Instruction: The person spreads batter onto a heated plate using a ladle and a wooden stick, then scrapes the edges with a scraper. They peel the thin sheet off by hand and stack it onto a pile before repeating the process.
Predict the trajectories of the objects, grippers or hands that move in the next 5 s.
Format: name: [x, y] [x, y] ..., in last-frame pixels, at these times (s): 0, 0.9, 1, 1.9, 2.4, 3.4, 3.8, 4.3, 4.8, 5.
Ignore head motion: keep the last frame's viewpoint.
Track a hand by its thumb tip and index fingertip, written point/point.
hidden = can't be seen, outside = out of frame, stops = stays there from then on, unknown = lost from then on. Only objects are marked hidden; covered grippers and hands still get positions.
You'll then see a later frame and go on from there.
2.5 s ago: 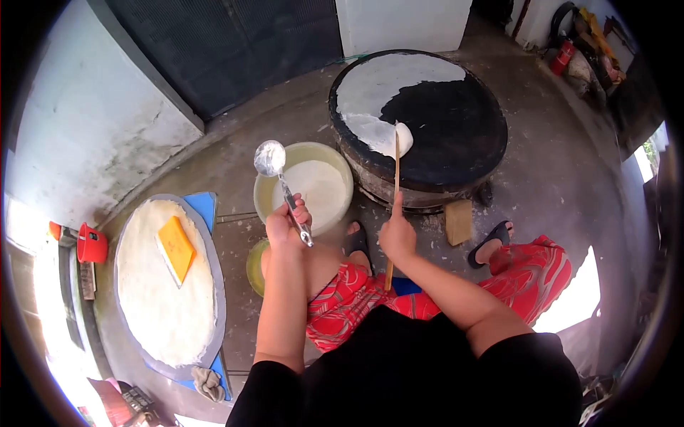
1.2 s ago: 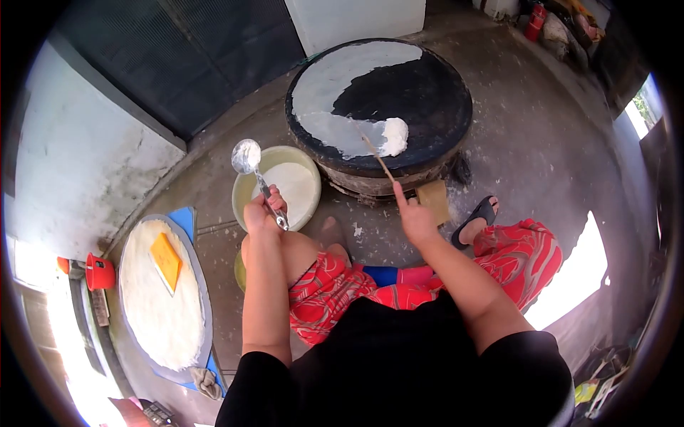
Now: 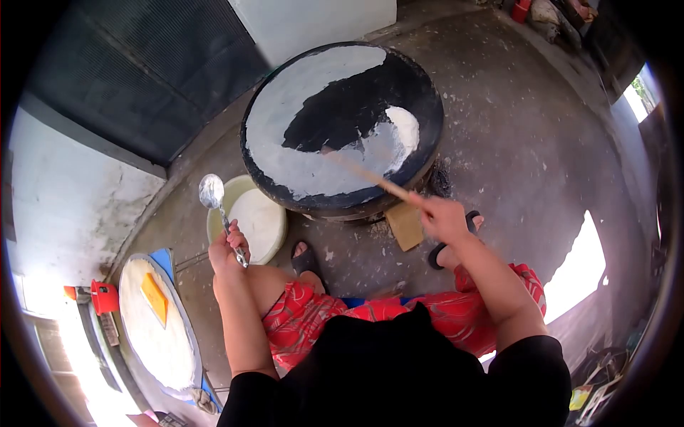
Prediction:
metal ladle: [222, 213] [232, 198] [232, 195] [231, 192] [225, 206] [216, 215] [217, 215] [217, 216] [217, 219] [215, 223]
flat wooden spreading stick: [385, 184] [410, 119] [424, 94] [411, 78] [388, 90] [380, 109] [332, 121] [317, 144] [304, 166] [342, 143]
left hand: [224, 228]/[233, 221] [232, 213]/[241, 204] [232, 211]/[242, 202] [232, 211]/[242, 202] [225, 222]/[235, 213] [220, 232]/[228, 224] [222, 231]/[228, 223] [220, 231]/[230, 222] [219, 233]/[229, 224] [218, 236]/[227, 228]
right hand: [432, 204]/[426, 181] [463, 136]/[448, 123] [468, 118]/[455, 103] [439, 92]/[433, 86] [408, 107]/[402, 104] [394, 133]/[388, 124] [358, 131]/[354, 124] [358, 152]/[350, 147] [338, 197]/[326, 181] [364, 180]/[361, 157]

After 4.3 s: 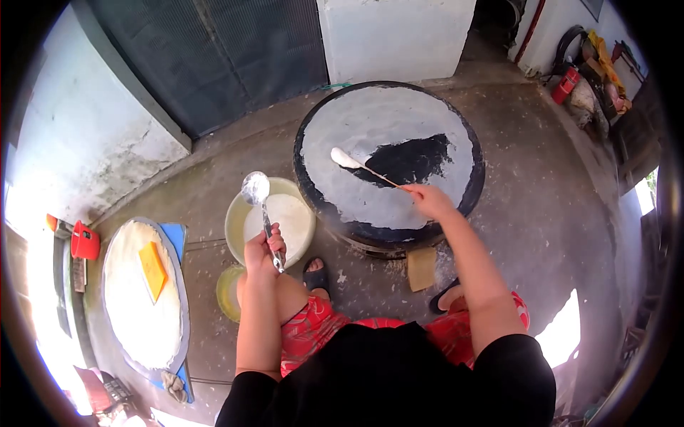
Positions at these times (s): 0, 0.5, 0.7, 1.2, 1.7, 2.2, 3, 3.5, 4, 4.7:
flat wooden spreading stick: [379, 176] [364, 194] [405, 184] [399, 189] [437, 179] [470, 181] [429, 192] [418, 210] [385, 228] [458, 212]
right hand: [414, 196]/[407, 188] [388, 230]/[381, 213] [414, 222]/[418, 201] [424, 220]/[424, 201] [447, 220]/[448, 202] [478, 204]/[477, 194] [441, 220]/[441, 211] [430, 244]/[429, 224] [407, 268]/[404, 247] [461, 250]/[467, 234]

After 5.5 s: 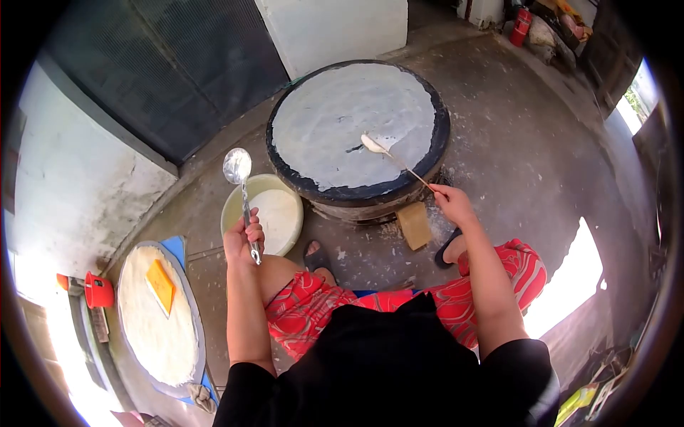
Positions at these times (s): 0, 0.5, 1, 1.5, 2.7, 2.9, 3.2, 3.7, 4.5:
metal ladle: [245, 196] [305, 185] [334, 184] [299, 168] [263, 238] stops
flat wooden spreading stick: [408, 170] [413, 178] [378, 191] [395, 196] [402, 188] [397, 197] [369, 211] [370, 162] [380, 151]
left hand: [242, 216]/[254, 209] [297, 220]/[309, 216] [336, 210]/[343, 216] [282, 200]/[302, 186] [237, 257]/[237, 255] [215, 226]/[215, 222] [229, 176]/[228, 168] [265, 155]/[268, 152] [263, 152]/[269, 148]
right hand: [438, 193]/[432, 184] [423, 213]/[420, 204] [395, 218]/[392, 207] [399, 214]/[400, 204] [422, 235]/[421, 217] [422, 234]/[419, 218] [398, 246]/[393, 225] [391, 192]/[388, 178] [391, 168]/[388, 159]

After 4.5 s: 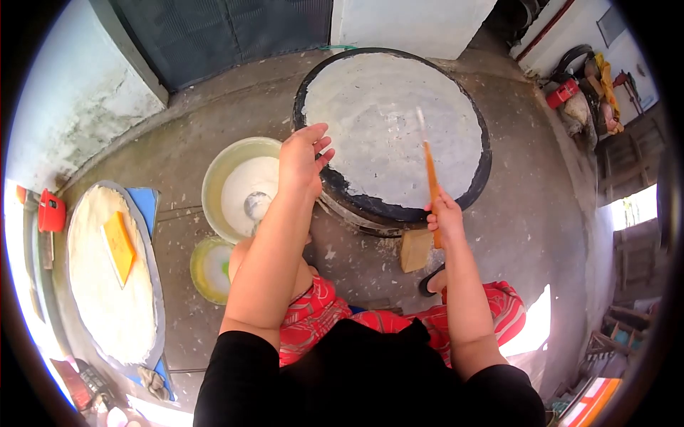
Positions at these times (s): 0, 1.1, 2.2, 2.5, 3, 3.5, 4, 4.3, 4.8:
flat wooden spreading stick: [431, 174] [421, 123] [374, 130] [396, 121] [369, 99] [416, 133] [476, 171] [473, 178] [478, 177]
left hand: [317, 130]/[322, 126] [327, 132]/[332, 128] [334, 132]/[340, 128] [337, 134]/[343, 129] [338, 131]/[342, 127] [340, 133]/[345, 128] [339, 135]/[344, 131] [341, 138]/[346, 134] [343, 140]/[347, 136]
right hand: [437, 198]/[434, 186] [424, 144]/[424, 138] [395, 156]/[390, 145] [412, 144]/[407, 132] [376, 118]/[375, 110] [420, 151]/[413, 142] [479, 209]/[477, 199] [476, 208]/[477, 196] [484, 214]/[483, 203]

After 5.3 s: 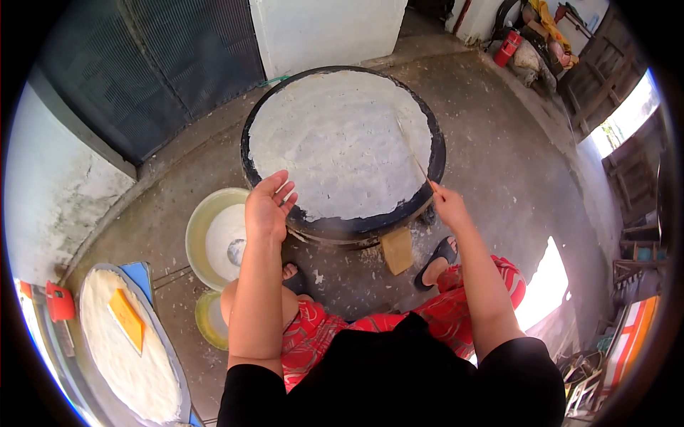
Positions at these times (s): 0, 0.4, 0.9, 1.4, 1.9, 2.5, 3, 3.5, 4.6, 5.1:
flat wooden spreading stick: [420, 169] [443, 186] [303, 236] [257, 229] stops
yellow scraper with metal blade: [126, 319] [126, 319] [126, 319] [126, 319] [126, 319] [112, 312] [264, 270] [399, 180] [452, 151] [432, 98]
left hand: [275, 179]/[282, 173] [274, 181]/[281, 176] [269, 190]/[265, 179] [269, 187]/[267, 177] [130, 273]/[122, 268] [120, 340]/[119, 336] [235, 301]/[238, 282] [239, 304]/[229, 289] [248, 294]/[239, 277] [263, 270]/[251, 256]
right hand: [436, 193]/[432, 183] [456, 213]/[451, 203] [346, 269]/[336, 249] [288, 272]/[284, 261] [354, 291]/[350, 285] [347, 292]/[341, 285] [300, 260]/[289, 243] [407, 177]/[413, 172] [460, 151]/[474, 139] [438, 95]/[447, 82]

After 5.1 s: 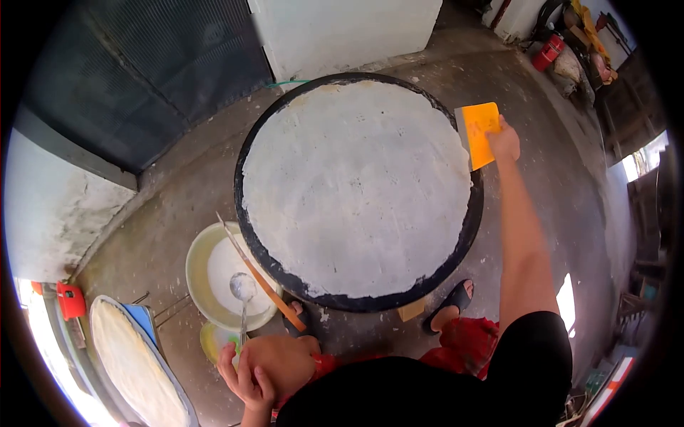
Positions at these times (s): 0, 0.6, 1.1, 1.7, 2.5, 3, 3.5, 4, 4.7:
yellow scraper with metal blade: [478, 135] [407, 73] [249, 114] [310, 344] [458, 264] [369, 352] [307, 294] [346, 321] [338, 274]
thin round white crepe sheet: [356, 189] [356, 189] [356, 189] [356, 189] [356, 189] [356, 189] [356, 189] [356, 189] [376, 168]
left hand: [258, 369]/[245, 353] [256, 327]/[245, 309] [250, 331]/[235, 314] [241, 390]/[223, 375] [242, 391]/[229, 382] [242, 391]/[231, 381] [243, 389]/[229, 380] [284, 271]/[285, 249] [326, 193]/[328, 189]
right hand: [485, 132]/[497, 113] [425, 70]/[424, 51] [258, 99]/[238, 93] [311, 364]/[313, 359] [466, 267]/[479, 257] [386, 361]/[393, 346] [336, 309]/[325, 300] [374, 335]/[367, 324] [353, 289]/[348, 277]

